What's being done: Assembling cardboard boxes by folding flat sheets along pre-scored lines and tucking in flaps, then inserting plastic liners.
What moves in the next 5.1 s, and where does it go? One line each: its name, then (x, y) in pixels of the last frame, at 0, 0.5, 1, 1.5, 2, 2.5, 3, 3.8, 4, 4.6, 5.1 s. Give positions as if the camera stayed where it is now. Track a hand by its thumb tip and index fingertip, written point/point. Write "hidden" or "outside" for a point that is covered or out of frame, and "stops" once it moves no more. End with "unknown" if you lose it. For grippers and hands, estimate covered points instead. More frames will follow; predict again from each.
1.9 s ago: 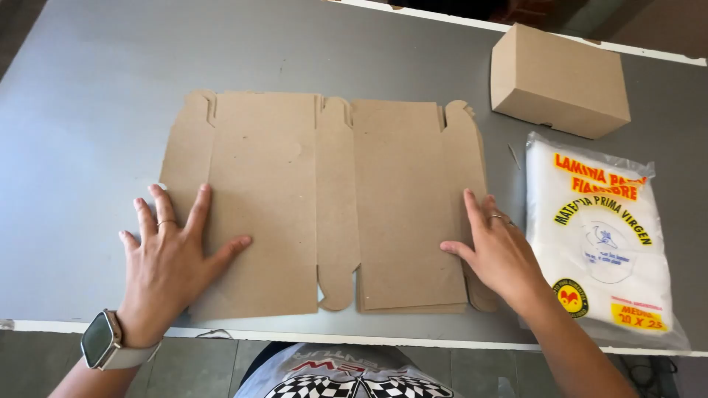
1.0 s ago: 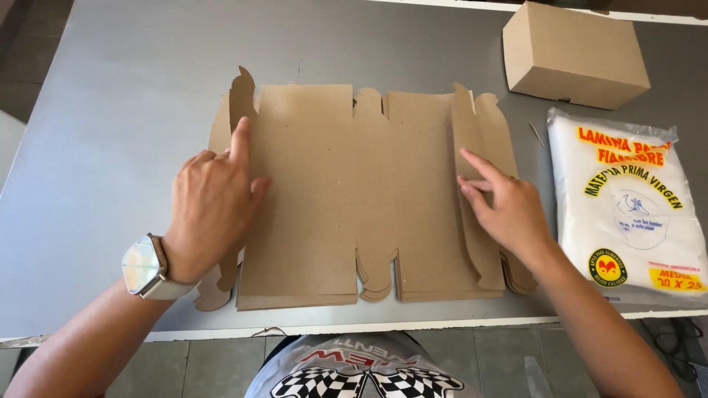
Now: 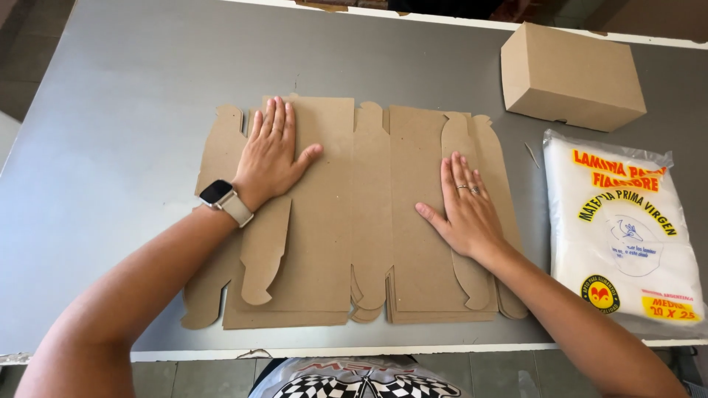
flat brown cardboard box blank: (370, 206) (370, 207) (369, 208) (370, 207) (370, 206) (370, 210) (407, 204) (405, 205) (386, 198) (374, 197) (380, 197)
left hand: (324, 145)/(291, 107) (322, 201)/(293, 148) (331, 194)/(302, 124) (333, 195)/(306, 125) (338, 253)/(308, 183) (317, 238)/(312, 199) (271, 268)/(249, 171) (310, 265)/(324, 191) (306, 272)/(300, 158) (294, 290)/(319, 190) (316, 267)/(325, 203)
right hand: (417, 209)/(444, 162) (422, 209)/(441, 166) (419, 125)/(437, 97) (423, 251)/(429, 195) (422, 131)/(450, 105) (442, 223)/(461, 169) (567, 199)/(562, 171) (469, 148)/(448, 166) (348, 179)/(375, 185) (358, 206)/(348, 198) (356, 114)/(360, 87)

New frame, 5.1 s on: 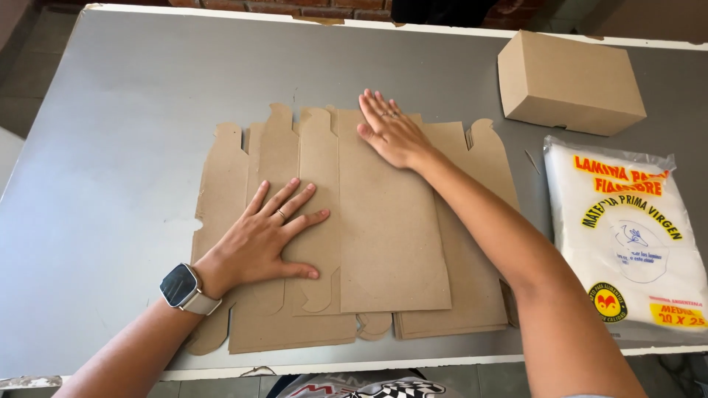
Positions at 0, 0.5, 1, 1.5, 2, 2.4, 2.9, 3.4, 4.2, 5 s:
flat brown cardboard box blank: (382, 208) (381, 210) (378, 204) (357, 206) (333, 204) (326, 206) (325, 207) (327, 206) (328, 208) (334, 211)
left hand: (320, 281)/(327, 216) (322, 279)/(326, 214) (310, 237)/(281, 154) (301, 222)/(264, 146) (292, 212)/(256, 146) (323, 277)/(314, 196) (321, 280)/(314, 198) (322, 279)/(312, 196) (262, 223)/(213, 166) (368, 331)/(335, 216)
right hand: (356, 126)/(359, 99) (377, 291)/(354, 231) (432, 195)/(442, 156) (396, 175)/(421, 129) (339, 194)/(358, 138) (323, 194)/(339, 152) (326, 178)/(331, 142) (336, 137)/(351, 104) (401, 272)/(394, 220) (385, 283)/(377, 237)

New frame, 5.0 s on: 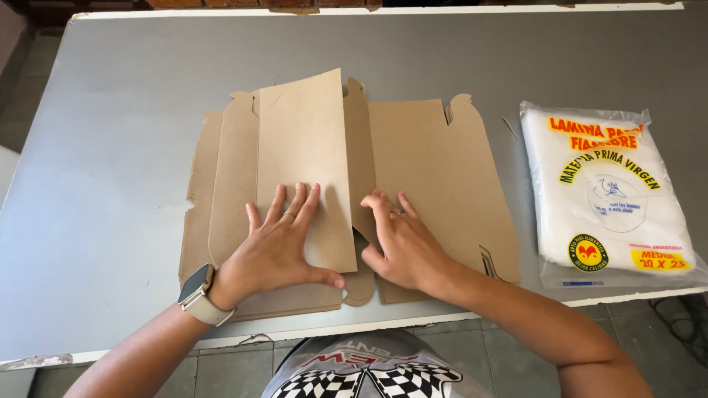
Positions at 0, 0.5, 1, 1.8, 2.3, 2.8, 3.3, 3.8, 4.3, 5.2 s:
flat brown cardboard box blank: (315, 181) (325, 175) (373, 163) (351, 189) stops
left hand: (353, 289)/(318, 187) (256, 251)/(296, 213) (487, 220)/(508, 242) (379, 228)/(379, 175) (386, 224)/(399, 179) stops
right hand: (370, 247)/(360, 204) (401, 226)/(385, 207) (448, 195)/(408, 202) (483, 188)/(487, 148) (483, 125)/(469, 103) (467, 154)/(459, 127) (464, 156)/(461, 126) (431, 121)/(430, 88) (388, 147)/(382, 123) (391, 152)/(376, 114)

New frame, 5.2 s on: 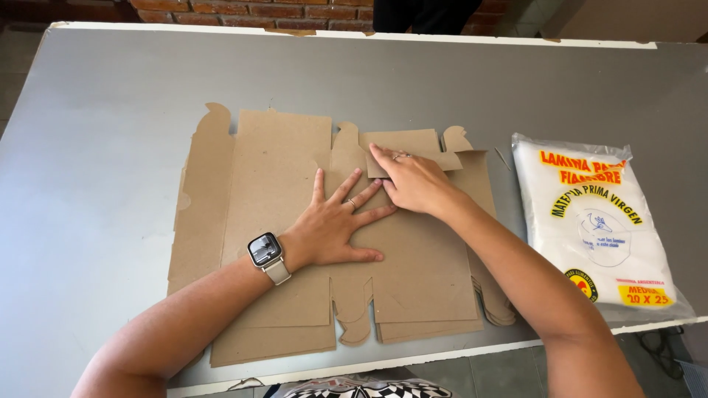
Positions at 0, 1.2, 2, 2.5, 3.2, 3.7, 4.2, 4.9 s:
left hand: (382, 259)/(394, 210) (387, 261)/(386, 196) (382, 257)/(378, 204) (384, 257)/(366, 211) (300, 261)/(296, 203) (302, 263)/(297, 202) (299, 262)/(304, 213) (301, 261)/(292, 238)
right hand: (387, 183)/(372, 144) (356, 171)/(343, 151) (344, 172)/(330, 152) (358, 177)/(340, 150) (333, 135)/(327, 117) (271, 168)/(264, 140) (238, 180)/(228, 150) (245, 191)/(228, 161)

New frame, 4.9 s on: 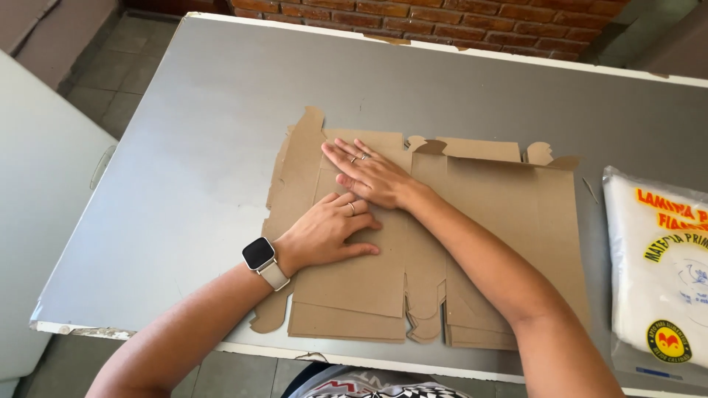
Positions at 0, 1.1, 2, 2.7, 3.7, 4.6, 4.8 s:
flat brown cardboard box blank: (426, 234) (424, 232) (422, 229) (421, 227) (422, 223) (430, 218) (433, 218)
left hand: (378, 254)/(371, 230) (318, 163)/(311, 138) (307, 171)/(312, 131) (287, 285)/(301, 270) (299, 273)/(320, 216) (329, 271)/(329, 211) (333, 268)/(357, 214)
right hand: (336, 180)/(322, 150) (329, 189)/(333, 146) (364, 216)/(365, 168) (372, 291)/(344, 267) (332, 319)/(300, 268) (423, 318)/(397, 286) (440, 326)/(421, 284)

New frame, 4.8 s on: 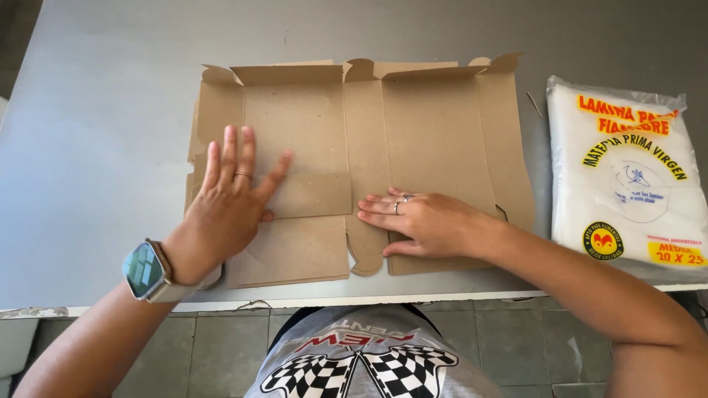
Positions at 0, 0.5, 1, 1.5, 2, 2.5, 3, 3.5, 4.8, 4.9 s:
flat brown cardboard box blank: (366, 148) (373, 147) (375, 147) (378, 144) (373, 142) (371, 142) (373, 138) stops
left hand: (271, 215)/(286, 154) (369, 225)/(357, 204) (379, 218)/(388, 124) (394, 204)/(396, 162) (390, 208)/(387, 164) (400, 201)/(386, 160) (399, 200)/(388, 158) (398, 205)/(419, 174) (437, 194)/(419, 174) (455, 181)/(446, 160)
right hand: (382, 256)/(361, 218) (393, 202)/(394, 200) (439, 230)/(416, 207) (440, 184)/(421, 167) (381, 206)/(356, 165) (406, 201)/(384, 160) (491, 203)/(472, 164) (537, 236)/(514, 194) (535, 192)/(539, 185) (537, 193)/(540, 189)

